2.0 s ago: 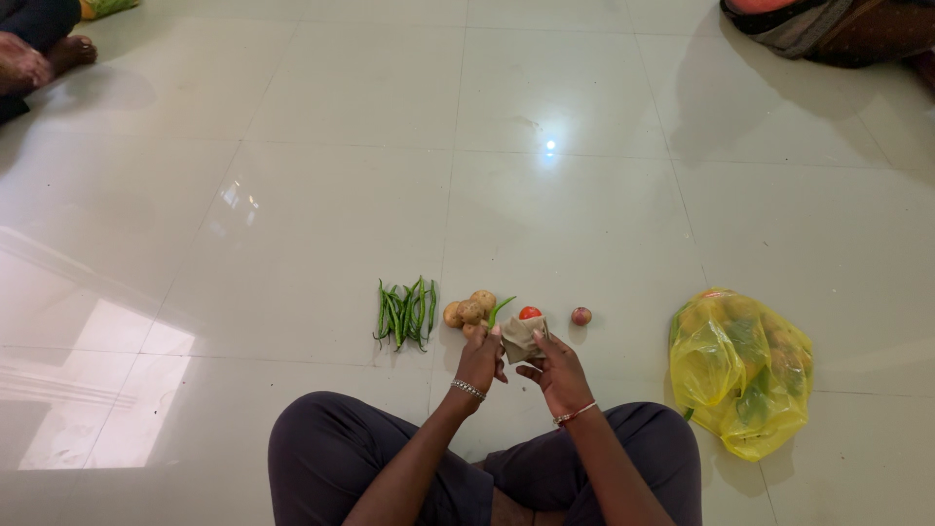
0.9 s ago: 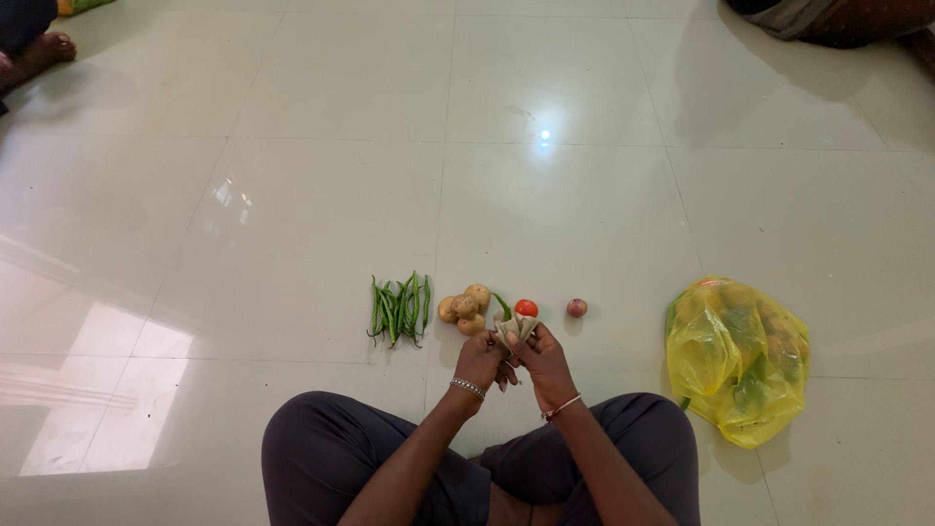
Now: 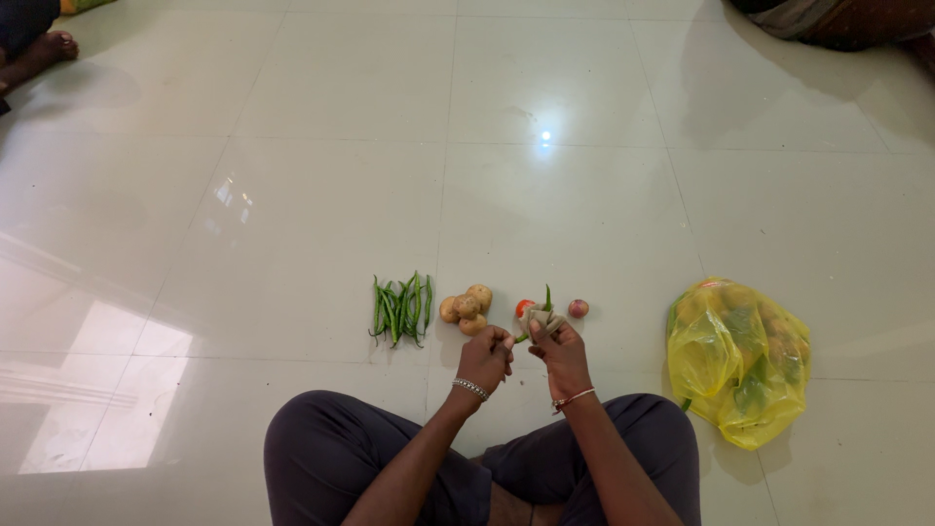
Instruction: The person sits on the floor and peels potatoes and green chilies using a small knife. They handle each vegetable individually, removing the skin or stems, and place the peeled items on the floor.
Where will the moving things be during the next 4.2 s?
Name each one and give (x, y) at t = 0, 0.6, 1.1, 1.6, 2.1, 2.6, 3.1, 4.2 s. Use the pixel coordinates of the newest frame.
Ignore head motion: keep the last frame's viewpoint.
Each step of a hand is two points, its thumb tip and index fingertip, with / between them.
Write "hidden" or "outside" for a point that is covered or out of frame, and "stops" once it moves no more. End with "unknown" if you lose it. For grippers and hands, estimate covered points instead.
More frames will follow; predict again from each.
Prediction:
small beige cloth: (539, 321) (546, 318) (528, 330) (555, 318) (524, 329) (561, 320) (526, 328) (561, 317)
right hand: (536, 322)/(536, 321) (542, 320)/(538, 318) (518, 335)/(517, 329) (552, 318)/(545, 318) (523, 330)/(519, 331) (551, 318)/(551, 319) (527, 327)/(526, 329) (552, 317)/(553, 316)

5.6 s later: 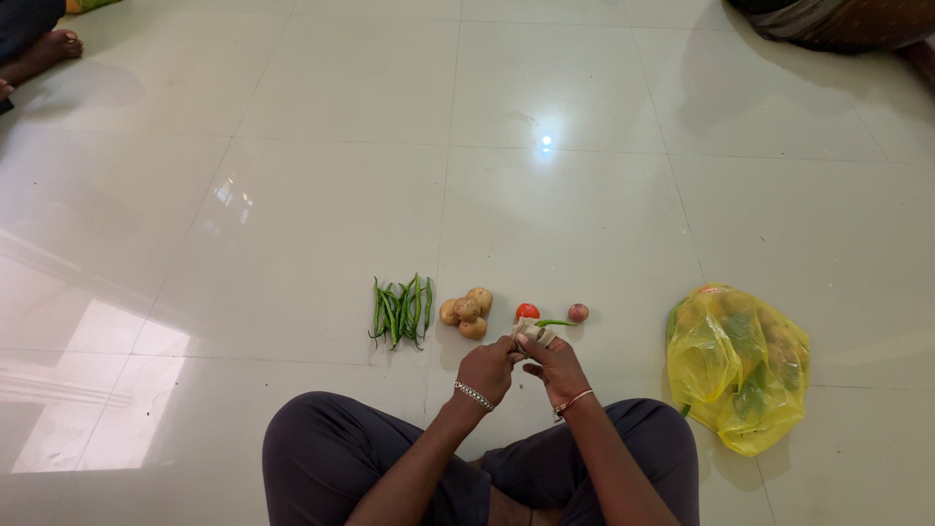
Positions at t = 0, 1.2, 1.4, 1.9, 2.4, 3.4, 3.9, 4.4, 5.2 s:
small beige cloth: (530, 333) (575, 323) (558, 325) (565, 322) (528, 331) (528, 332) (569, 321) (531, 333) (530, 333)
right hand: (524, 337)/(521, 338) (576, 314)/(568, 317) (549, 322)/(545, 325) (553, 320)/(549, 320) (522, 336)/(519, 338) (525, 336)/(522, 337) (557, 321)/(555, 319) (527, 334)/(523, 337) (522, 337)/(521, 340)

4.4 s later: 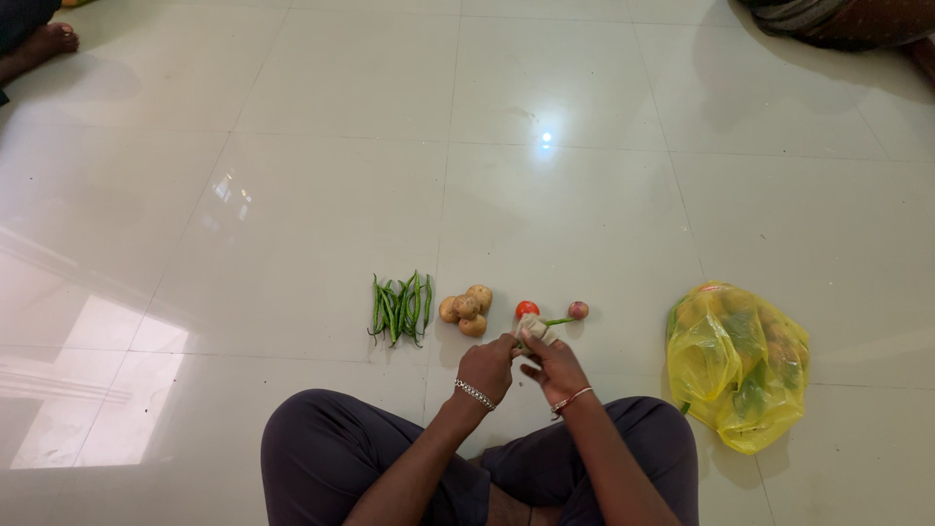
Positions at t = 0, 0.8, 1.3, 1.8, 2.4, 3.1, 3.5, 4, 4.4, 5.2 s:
long curved green chili: (545, 324) (542, 323) (547, 333) (544, 326) (540, 322) (529, 314) (543, 338) (531, 313) (543, 340) (537, 334)
small beige cloth: (532, 330) (530, 331) (578, 319) (536, 331) (531, 331) (523, 327) (564, 322) (525, 337) (560, 327) (555, 325)
right hand: (527, 332)/(523, 335) (523, 334)/(522, 337) (564, 314)/(560, 314) (529, 333)/(525, 334) (528, 331)/(520, 336) (523, 329)/(513, 330) (561, 314)/(553, 315) (528, 329)/(516, 328) (566, 317)/(558, 316) (560, 317)/(547, 320)

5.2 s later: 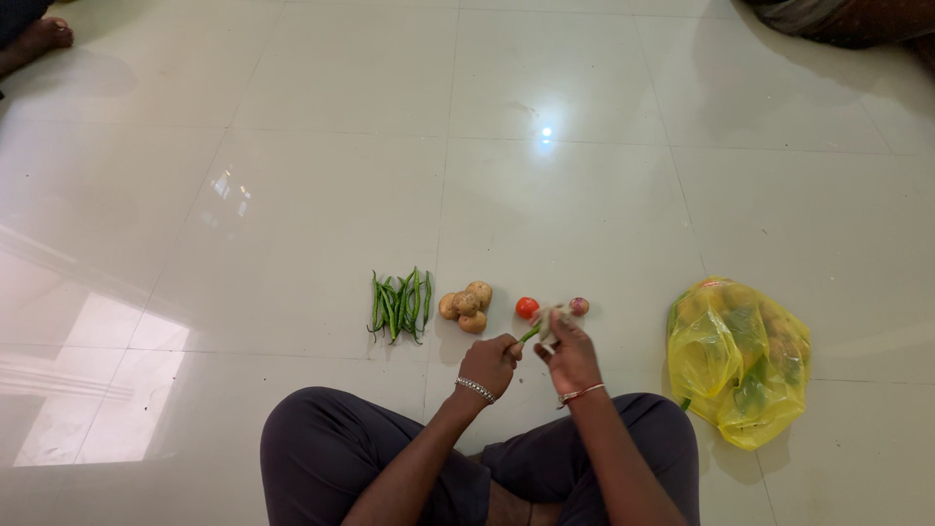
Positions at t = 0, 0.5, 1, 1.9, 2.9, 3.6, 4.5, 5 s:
long curved green chili: (536, 329) (525, 310) (516, 308) (536, 334) (529, 316) (541, 330) (530, 334) (535, 321)
small beige cloth: (554, 320) (518, 338) (513, 340) (549, 319) (530, 335) (569, 317) (546, 316) (527, 330)
left hand: (520, 344)/(516, 357) (507, 348)/(507, 353) (503, 346)/(502, 350) (522, 358)/(511, 366) (512, 357)/(511, 363) (525, 356)/(520, 376) (509, 357)/(515, 365) (512, 355)/(518, 363)
right hand: (558, 312)/(546, 315) (518, 330)/(508, 328) (532, 322)/(505, 322) (551, 316)/(540, 319) (525, 328)/(519, 329) (573, 305)/(558, 310) (538, 315)/(531, 321) (524, 326)/(517, 337)

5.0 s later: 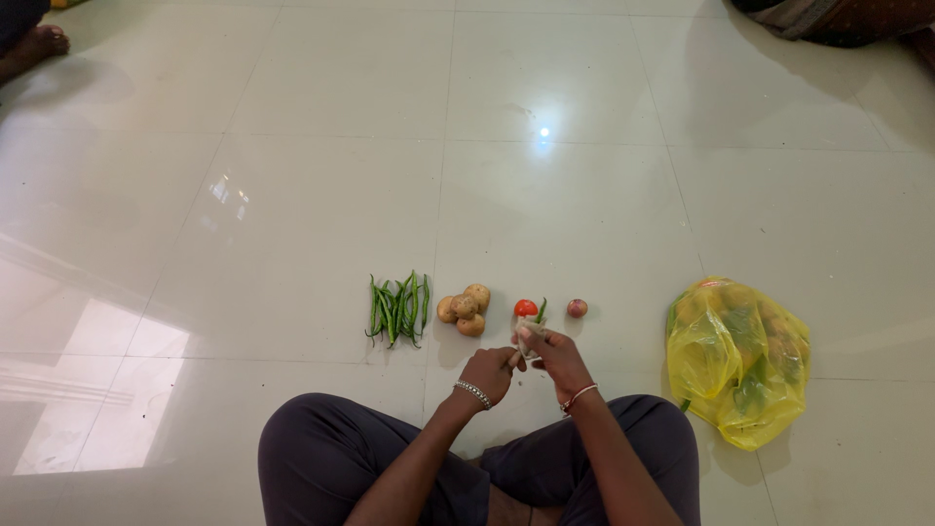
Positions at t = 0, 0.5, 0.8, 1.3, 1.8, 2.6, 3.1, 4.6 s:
long curved green chili: (536, 326) (537, 323) (537, 335) (530, 316) (540, 342) (536, 333) (538, 348) hidden
small beige cloth: (527, 335) (527, 335) (549, 325) (521, 334) (559, 322) (543, 327) (571, 319) (557, 322)
left hand: (513, 360)/(519, 367) (513, 350)/(507, 350) (505, 349)/(507, 351) (511, 342)/(507, 346) (506, 350)/(506, 353) (513, 352)/(512, 353) (503, 353)/(499, 354) (425, 322)/(404, 321)
right hand: (525, 331)/(517, 342) (527, 328)/(520, 335) (545, 319)/(535, 327) (521, 330)/(511, 336) (559, 311)/(547, 317) (542, 319)/(529, 325) (568, 309)/(561, 312) (573, 309)/(554, 307)

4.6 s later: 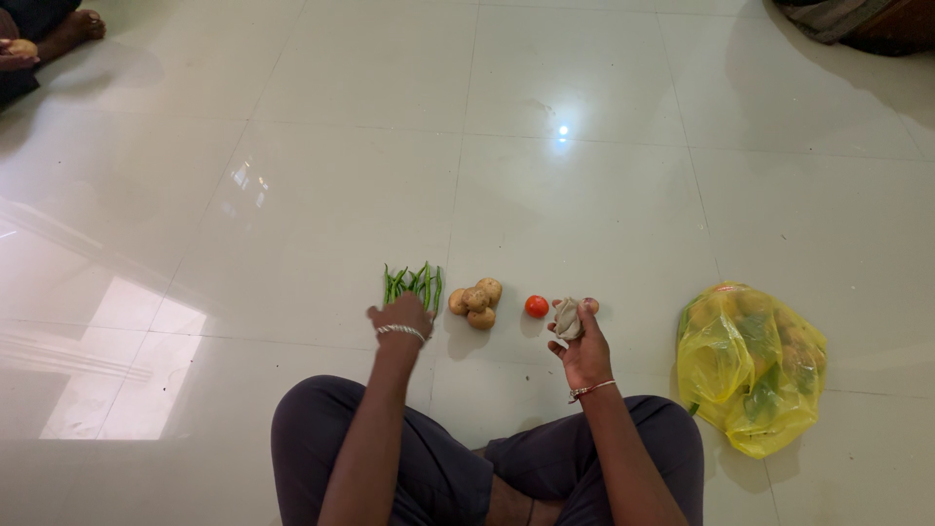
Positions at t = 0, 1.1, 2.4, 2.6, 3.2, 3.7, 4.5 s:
small beige cloth: (567, 319) (530, 317) (502, 312) (496, 311) (516, 323) (548, 312) hidden
left hand: (434, 314)/(414, 313) (510, 313)/(507, 310) (483, 302)/(486, 301) (478, 303)/(482, 300) (514, 333)/(505, 313) (521, 336)/(508, 311) (523, 350)/(518, 337)
right hand: (583, 307)/(564, 303) (561, 308)/(525, 298) (513, 332)/(517, 320) (503, 338)/(506, 326) (522, 325)/(519, 318) (556, 312)/(555, 303) (710, 416)/(718, 420)

